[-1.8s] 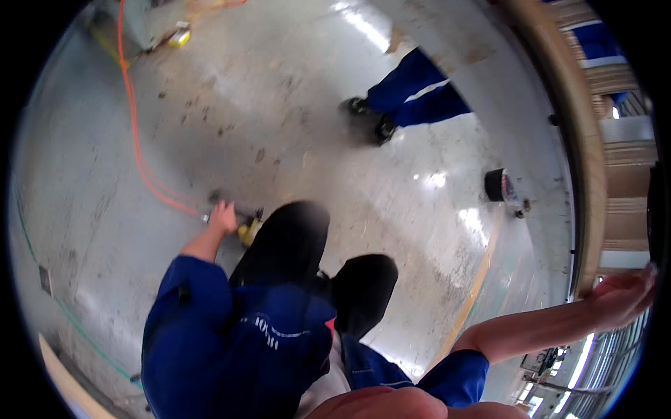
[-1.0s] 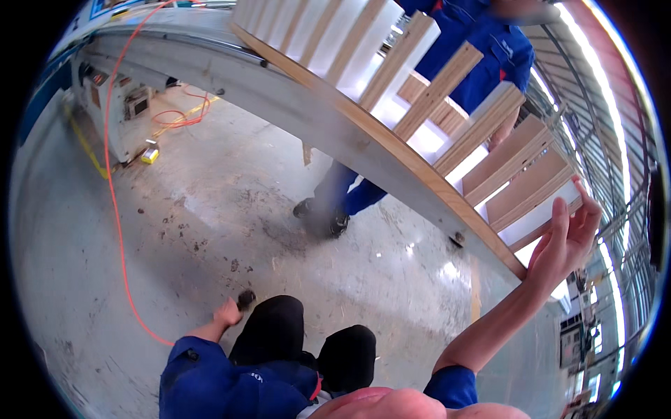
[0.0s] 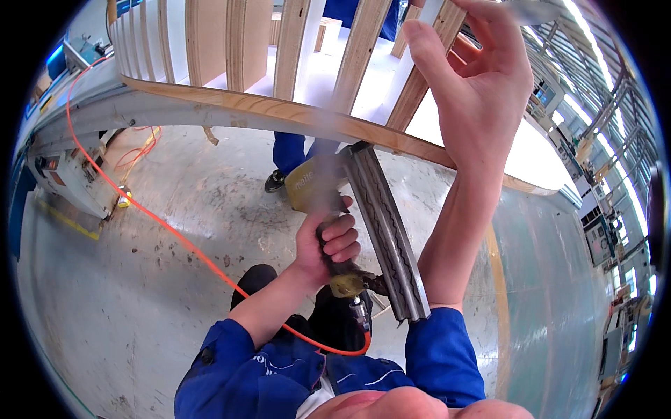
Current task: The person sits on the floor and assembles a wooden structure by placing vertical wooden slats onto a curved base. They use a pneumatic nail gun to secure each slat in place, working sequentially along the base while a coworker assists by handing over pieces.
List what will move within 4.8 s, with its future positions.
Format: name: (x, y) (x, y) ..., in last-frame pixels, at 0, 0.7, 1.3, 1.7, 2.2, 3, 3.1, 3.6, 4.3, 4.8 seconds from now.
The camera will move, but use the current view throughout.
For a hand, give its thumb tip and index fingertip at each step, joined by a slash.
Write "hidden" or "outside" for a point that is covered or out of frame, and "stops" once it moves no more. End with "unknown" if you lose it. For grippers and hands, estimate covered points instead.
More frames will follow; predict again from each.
yellow pneumatic nail gun: (351, 220) (376, 230) (380, 233) (381, 238) (381, 240) (391, 244) (390, 247) (241, 249) (238, 316) (279, 326)
left hand: (320, 206)/(347, 198) (345, 203)/(370, 205) (351, 206)/(374, 212) (347, 214)/(371, 219) (348, 217)/(371, 222) (354, 227)/(375, 232) (353, 227)/(371, 237) (238, 222)/(258, 203) (245, 318)/(242, 321) (243, 232)/(237, 223)
right hand: (412, 22)/outside (413, 17)/outside (413, 17)/outside (405, 23)/outside (401, 26)/outside (403, 24)/outside (403, 27)/outside (391, 97)/(427, 40) (419, 140)/(424, 113) (414, 141)/(421, 113)

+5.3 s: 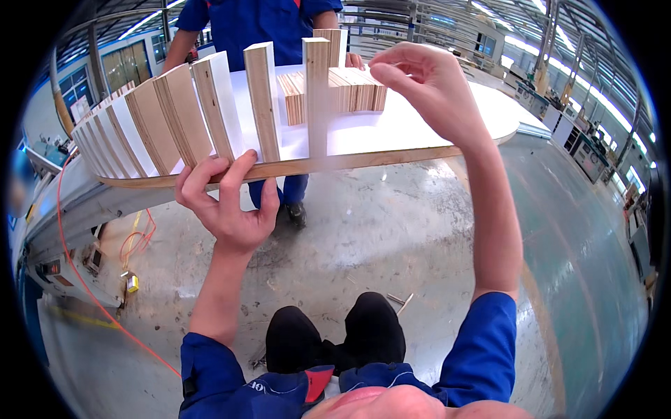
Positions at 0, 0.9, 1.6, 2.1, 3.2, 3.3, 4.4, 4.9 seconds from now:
plywood slat with white face: hidden (433, 81) (448, 95) (445, 90) (440, 96) (436, 97) (367, 90) (364, 90)
right hand: (372, 71)/(374, 66) (471, 64)/(452, 50) (427, 72)/(438, 37) (431, 129)/(425, 99) (428, 127)/(412, 98) (423, 128)/(408, 99) (365, 148)/(360, 124) (363, 153)/(360, 131)

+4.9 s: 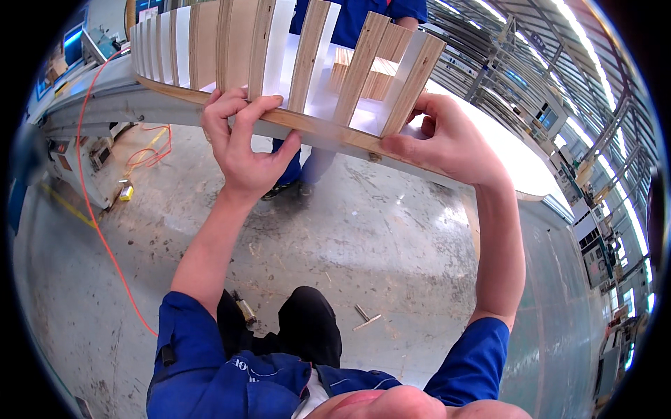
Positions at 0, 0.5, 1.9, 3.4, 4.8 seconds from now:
plywood slat with white face: (411, 87) (409, 85) (408, 85) (436, 94) (412, 86)
left hand: (294, 130)/(279, 102) (293, 130)/(278, 101) (293, 131)/(278, 103) (308, 128)/(289, 105) (299, 125)/(283, 99)
right hand: (385, 143)/(392, 126) (384, 141)/(390, 120) (382, 145)/(389, 122) (399, 149)/(409, 122) (468, 34)/(464, 16)

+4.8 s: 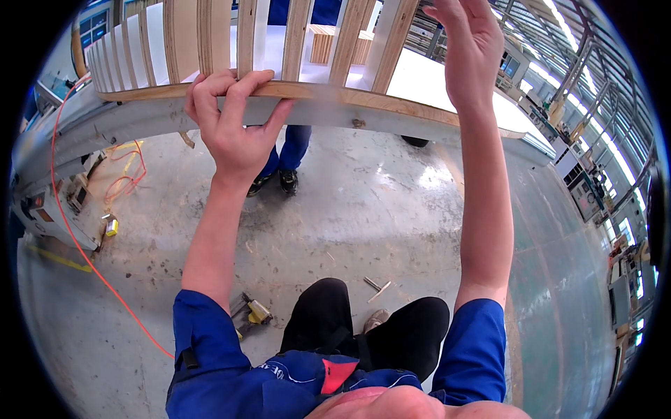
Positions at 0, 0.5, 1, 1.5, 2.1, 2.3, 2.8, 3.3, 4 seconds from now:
plywood slat with white face: (392, 44) (388, 51) (392, 47) (390, 47) (387, 55) stops
left hand: (286, 100)/(270, 75) (288, 103)/(268, 77) (359, 99)/(358, 85) stops
right hand: outside outside (401, 1)/outside (396, 1)/outside (393, 0)/outside stops

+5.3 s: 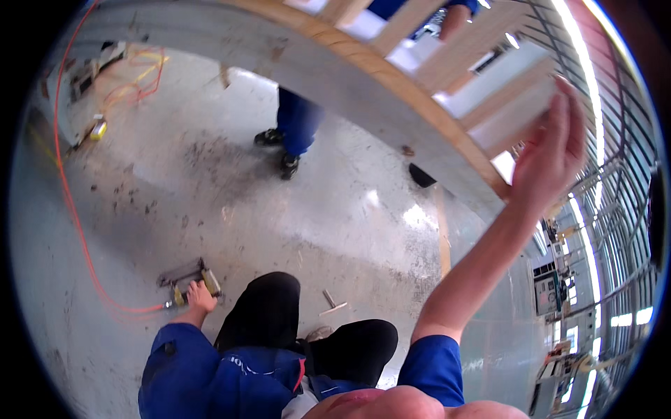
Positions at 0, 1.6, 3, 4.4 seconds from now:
yellow pneumatic nail gun: (194, 285) (373, 219) (462, 250) (464, 257)
plywood slat with white face: (516, 117) (498, 147) (510, 149) (514, 142)
left hand: (216, 300)/(202, 282) (329, 200)/(349, 193) (383, 198)/(416, 204) (393, 219)/(428, 213)

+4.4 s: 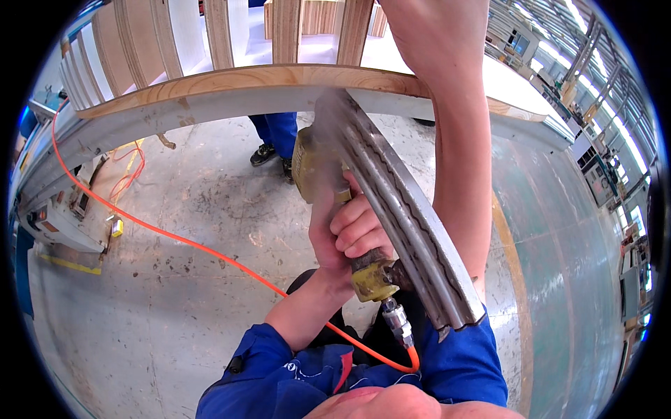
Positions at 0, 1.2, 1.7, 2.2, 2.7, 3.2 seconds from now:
yellow pneumatic nail gun: (362, 204) (366, 210) (362, 213) (368, 220) (282, 227) (268, 307)
plywood slat with white face: (354, 32) (356, 16) (349, 14) (360, 12) outside outside
left hand: (326, 187)/(352, 165) (325, 194)/(351, 184) (325, 197)/(350, 191) (328, 200)/(356, 194) (263, 212)/(282, 213) (279, 318)/(270, 315)
right hand: outside outside outside outside outside (361, 76)/(367, 43)

